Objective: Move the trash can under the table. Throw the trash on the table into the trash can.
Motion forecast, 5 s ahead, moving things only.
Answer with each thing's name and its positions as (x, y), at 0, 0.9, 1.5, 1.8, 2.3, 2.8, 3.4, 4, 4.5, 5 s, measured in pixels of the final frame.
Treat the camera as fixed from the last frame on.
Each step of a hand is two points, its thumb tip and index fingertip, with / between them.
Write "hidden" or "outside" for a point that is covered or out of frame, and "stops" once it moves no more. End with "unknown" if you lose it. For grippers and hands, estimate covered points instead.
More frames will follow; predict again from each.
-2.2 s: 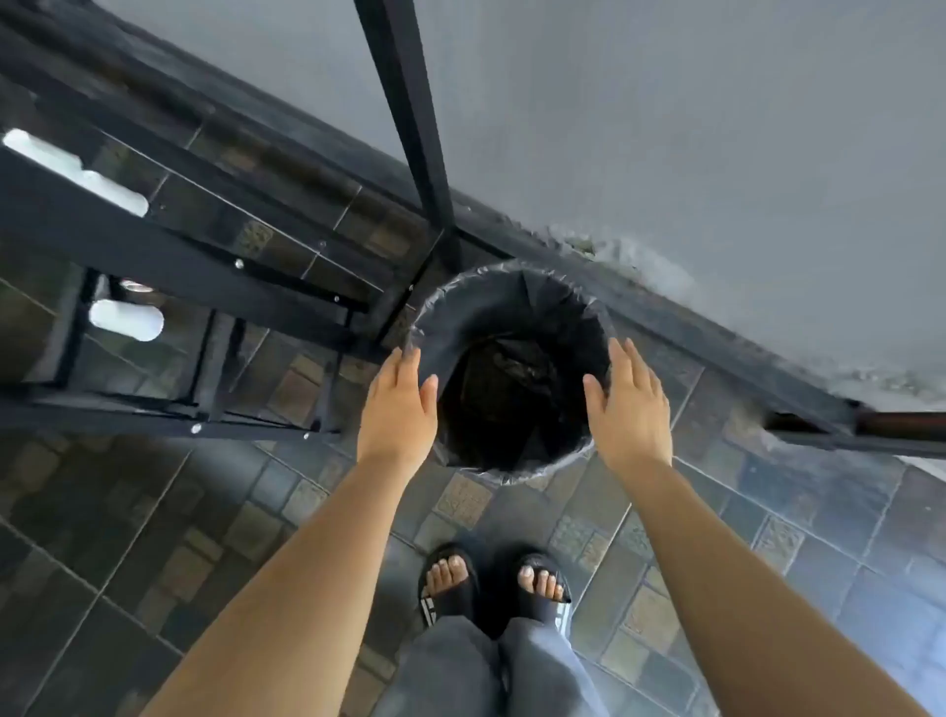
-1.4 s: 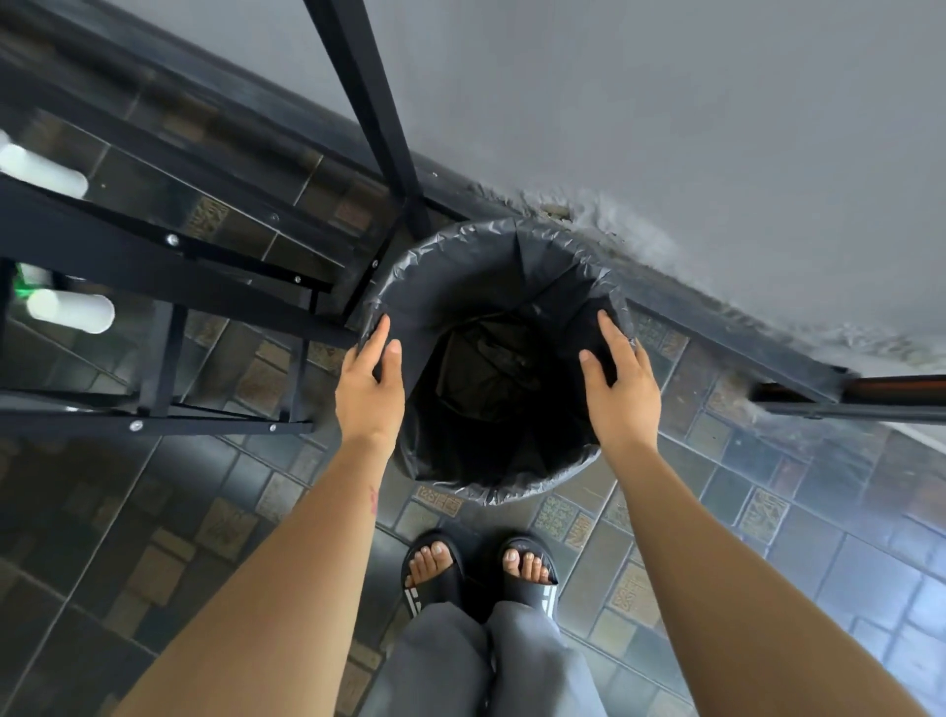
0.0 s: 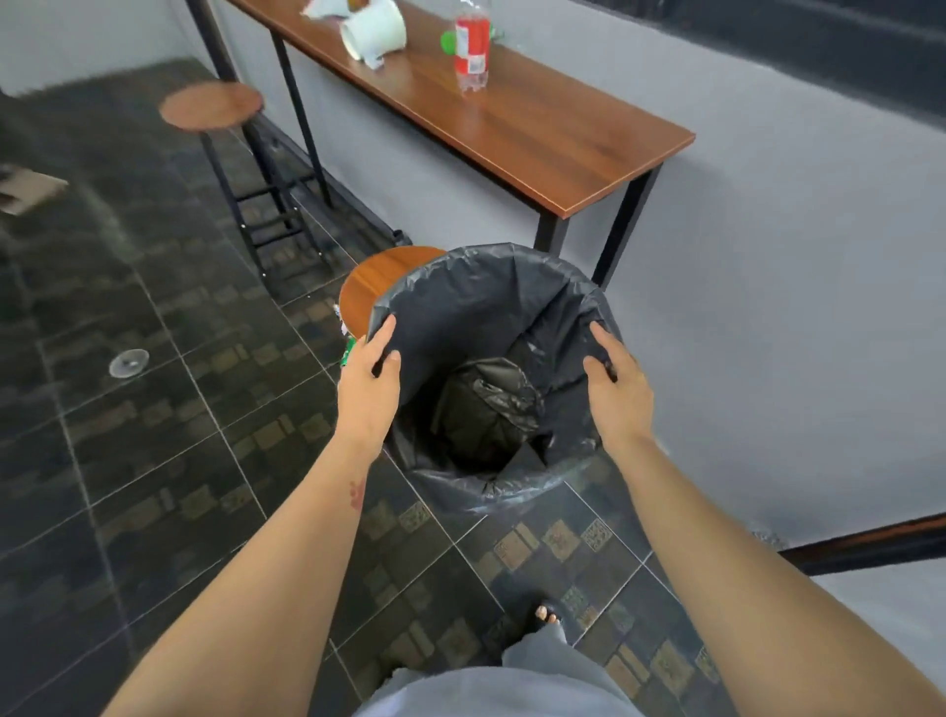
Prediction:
trash can with black liner: (494, 377) (240, 236) (262, 166) (267, 151) (292, 142) (304, 137) (299, 134) (289, 141) (302, 151) (318, 154)
white paper cup: (374, 30) (374, 30) (374, 30) (374, 30) (374, 30) (373, 27) (332, 18) (328, 195) (322, 213) (322, 213)
clear bottle with red label: (471, 44) (471, 44) (471, 44) (471, 44) (471, 44) (471, 44) (471, 44) (471, 44) (471, 44) (488, 21)
left hand: (392, 351)/(393, 315) (131, 233)/(129, 182) (195, 135)/(205, 97) (216, 113)/(230, 84) (243, 102)/(257, 75) (256, 93)/(272, 71) (254, 88)/(270, 67) (246, 96)/(260, 70) (263, 101)/(280, 74) (282, 103)/(297, 74)
right hand: (594, 355)/(595, 321) (321, 192)/(325, 171) (327, 150)/(347, 133) (323, 146)/(350, 132) (324, 47)/(366, 14) (344, 40)/outside (292, 28)/outside (299, 169)/(330, 124) (338, 37)/(368, 17) (449, 44)/(499, 45)

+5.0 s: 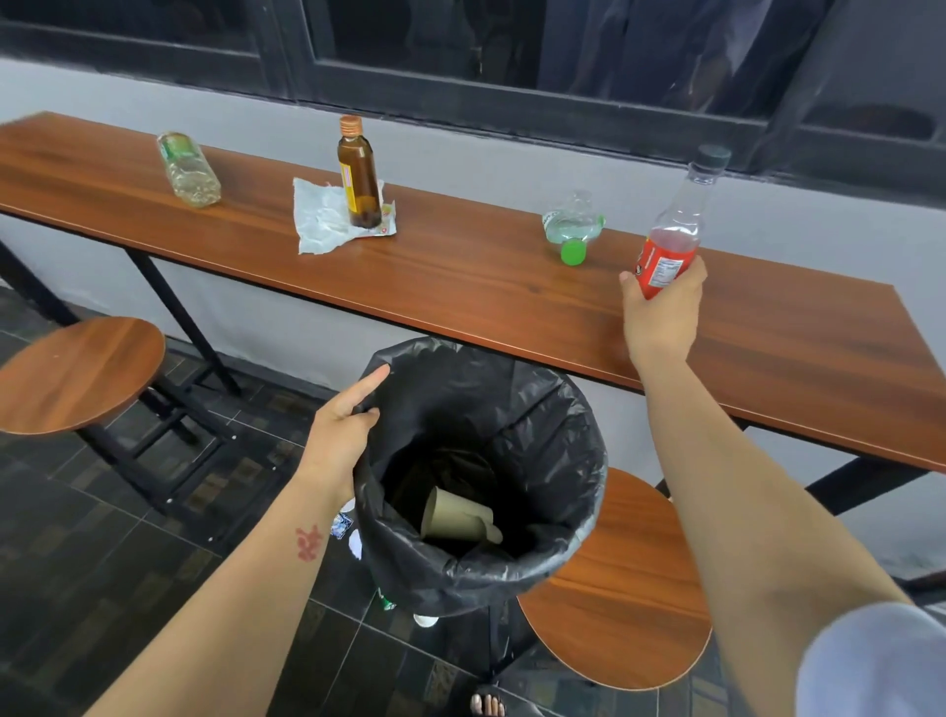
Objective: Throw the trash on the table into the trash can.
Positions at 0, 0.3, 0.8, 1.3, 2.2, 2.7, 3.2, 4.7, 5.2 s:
trash can with black liner: (480, 473) (482, 467) (449, 469) (437, 483) (450, 461) (459, 445) (435, 454) (216, 423) (265, 377)
clear bottle with red label: (677, 237) (668, 234) (460, 393) (467, 489) (384, 434) stops
crushed bottle with green cap: (572, 228) (572, 228) (572, 228) (572, 228) (572, 228) (577, 224) (555, 241) (346, 443) (346, 443)
left hand: (372, 412)/(390, 366) (376, 408)/(393, 366) (340, 422)/(354, 372) (327, 435)/(339, 378) (346, 416)/(358, 363) (354, 407)/(362, 355) (333, 407)/(339, 360) (118, 374)/(122, 329) (182, 334)/(188, 292)
right hand: (626, 272)/(694, 259) (624, 273)/(670, 263) (447, 450)/(474, 398) (477, 511)/(460, 463) (553, 265)/(572, 223) (566, 255)/(569, 210) (546, 282)/(554, 230) (242, 310)/(272, 271) (334, 188)/(389, 171)

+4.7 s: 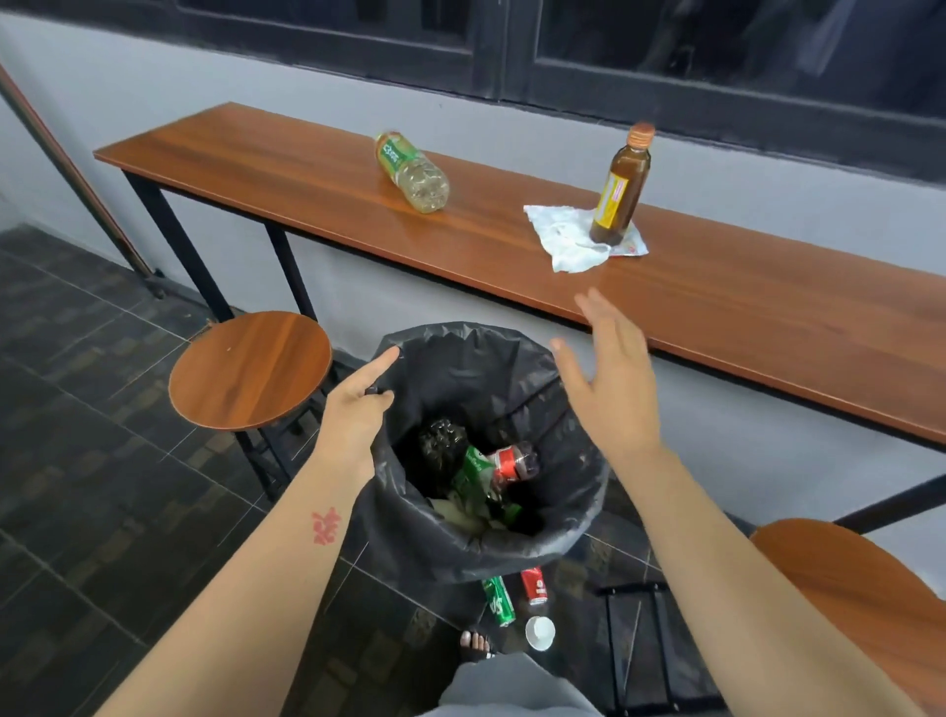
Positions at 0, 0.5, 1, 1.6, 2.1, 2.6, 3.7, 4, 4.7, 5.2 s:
trash can with black liner: (486, 452) (508, 401) (509, 389) (498, 396) (459, 424) (434, 443) (406, 409) (401, 384) (363, 352) (352, 354)
brown glass bottle: (621, 188) (624, 183) (625, 181) (583, 203) (513, 264) (433, 388) (379, 366) stops
white paper wrapper: (576, 237) (576, 237) (562, 236) (530, 259) (467, 343) (291, 320) stops
clear bottle with green label: (412, 172) (412, 172) (412, 172) (412, 172) (412, 172) (412, 172) (412, 172) (412, 172) (410, 163) (398, 194)
left hand: (391, 392)/(395, 344) (419, 348)/(432, 304) (427, 333)/(441, 289) (416, 337)/(428, 297) (367, 359)/(377, 316) (336, 375)/(346, 327) (314, 357)/(320, 313) (299, 350)/(303, 305) (265, 329)/(269, 293) (253, 338)/(253, 301)
right hand: (559, 340)/(581, 297) (598, 202)/(651, 185) (598, 197)/(631, 193) (560, 227)/(591, 215) (493, 296)/(528, 280) (428, 417)/(456, 392) (411, 288)/(431, 240) (411, 219)/(445, 172) (404, 194)/(438, 164) (403, 211)/(433, 178)

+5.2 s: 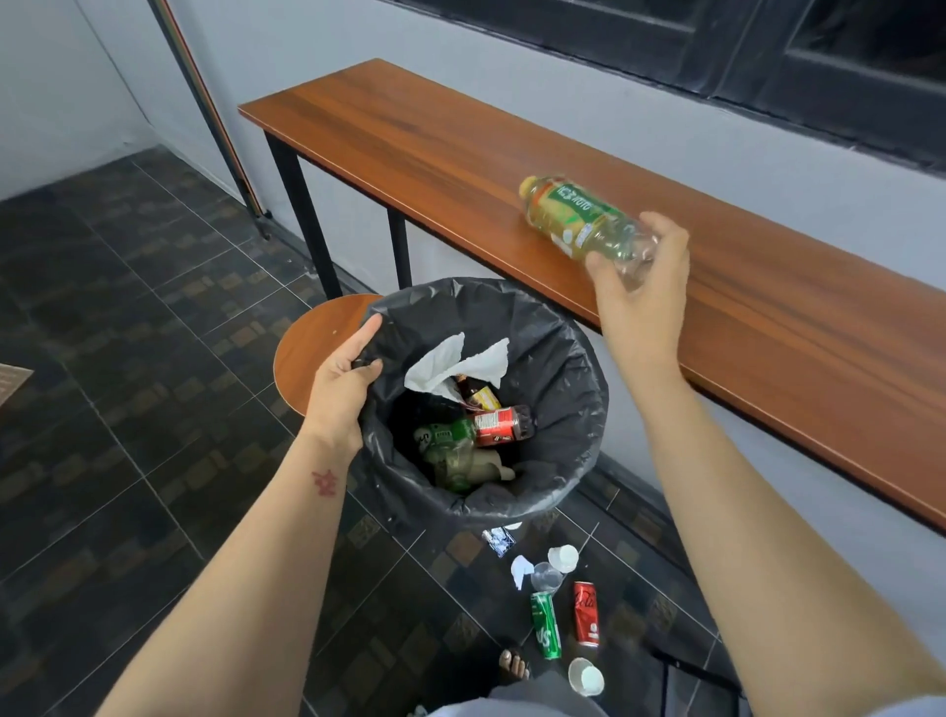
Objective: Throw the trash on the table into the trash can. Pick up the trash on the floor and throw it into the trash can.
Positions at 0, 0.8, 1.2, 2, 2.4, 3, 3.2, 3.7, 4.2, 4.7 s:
trash can with black liner: (483, 402) (470, 407) (461, 401) (472, 495) (492, 585) (461, 653) (439, 653) (388, 624) (373, 617) (379, 621)
clear bottle with green label: (588, 228) (471, 412) (401, 595) stops
left hand: (380, 366)/(386, 322) (365, 367)/(365, 326) (365, 365)/(363, 322) (395, 454)/(391, 407) (407, 557)/(398, 505) (388, 662)/(374, 622) (374, 666)/(358, 634) (341, 642)/(326, 620) (326, 625)/(305, 608) (347, 611)/(328, 596)
right hand: (598, 257)/(645, 217) (469, 449)/(485, 400) (525, 401)/(544, 371) (562, 478)/(592, 441) (579, 563)/(604, 516) (522, 616)/(528, 574) (489, 619)/(494, 582) (427, 597)/(427, 569) (410, 586)/(412, 554) (408, 576)/(411, 548)

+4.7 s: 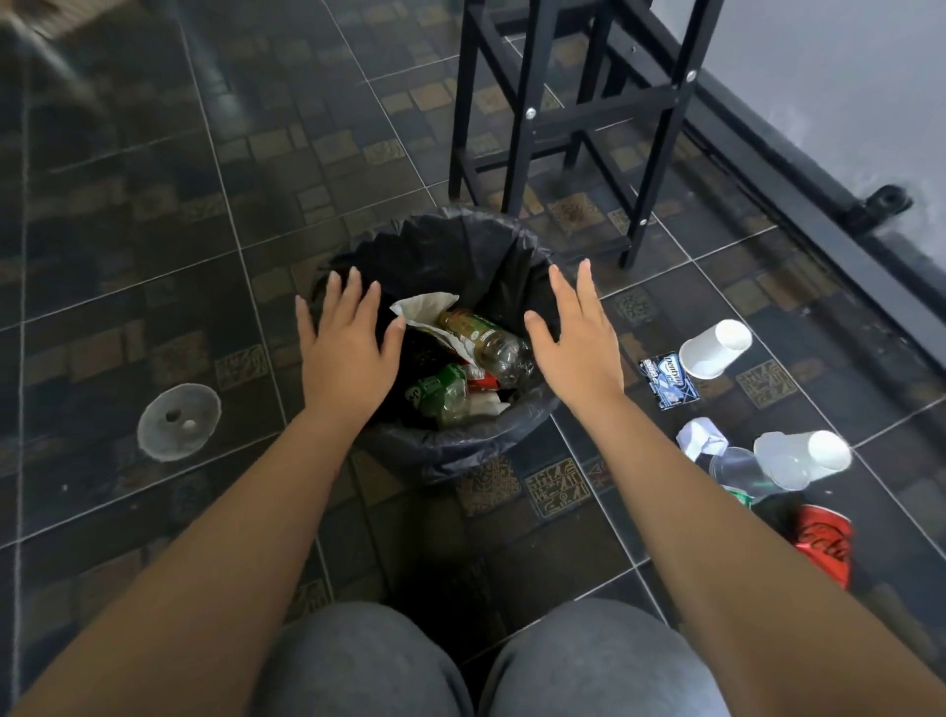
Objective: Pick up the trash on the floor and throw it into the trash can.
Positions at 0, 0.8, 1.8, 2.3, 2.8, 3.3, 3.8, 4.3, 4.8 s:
blue gum packet: (668, 380) (668, 380) (655, 379) (663, 322) (471, 263) (441, 324) (430, 349) stops
white paper cup: (715, 349) (715, 349) (723, 353) (755, 326) (609, 241) (514, 310) (496, 307) stops
left hand: (394, 315)/(371, 281) (688, 388)/(684, 341) (668, 399)/(655, 356) (685, 355)/(649, 307) (503, 299)/(445, 253) (448, 330)/(414, 293) (685, 383)/(674, 322) (708, 468)/(727, 422) (677, 450)/(698, 426)
right hand: (531, 309)/(553, 265) (728, 398)/(770, 366) (727, 358)/(741, 338) (759, 337)/(803, 307) (623, 272)/(687, 212) (527, 330)/(546, 272) (730, 382)/(767, 348) (775, 453)/(793, 432) (762, 473)/(769, 436)

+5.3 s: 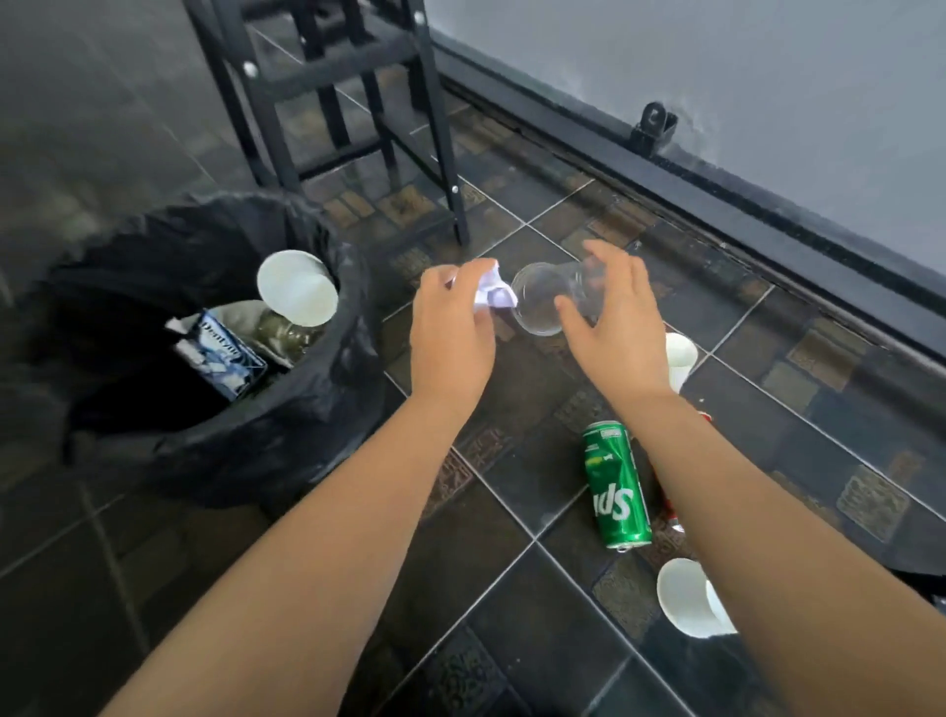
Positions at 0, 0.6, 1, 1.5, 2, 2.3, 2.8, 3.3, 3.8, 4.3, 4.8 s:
trash can with black liner: (204, 347) (204, 347) (204, 347) (249, 350) (344, 333) (476, 297) (496, 254) (492, 244) stops
crumpled white paper: (492, 288) (213, 298) (436, 282) stops
clear plastic cup: (556, 296) (294, 214) (227, 277) (495, 187) stops
green Sprite can: (616, 485) (616, 485) (616, 485) (616, 485) (616, 485) (616, 485) (616, 485) (616, 485) (616, 485) (603, 497) (683, 363)
red Coca-Cola can: (673, 510) (673, 510) (673, 510) (673, 510) (673, 510) (673, 510) (673, 510) (673, 510) (673, 510) (741, 444) (844, 353)
left hand: (472, 311)/(497, 268) (141, 328)/(150, 266) (139, 337)/(105, 312) (85, 353)/(60, 329) (193, 309)/(161, 276) (367, 258)/(352, 231) (402, 204)/(397, 180) (511, 268)/(488, 244) (645, 442)/(613, 380) (627, 474)/(581, 403) (713, 357)/(667, 271)
right hand: (562, 298)/(587, 243) (267, 232)/(294, 169) (218, 262)/(242, 224) (294, 249)/(309, 205) (409, 252)/(436, 216) (576, 229)/(600, 190) (601, 204)/(630, 170) (648, 261)/(671, 227) (685, 453)/(737, 415) (682, 475)/(739, 424) (733, 376)/(824, 340)

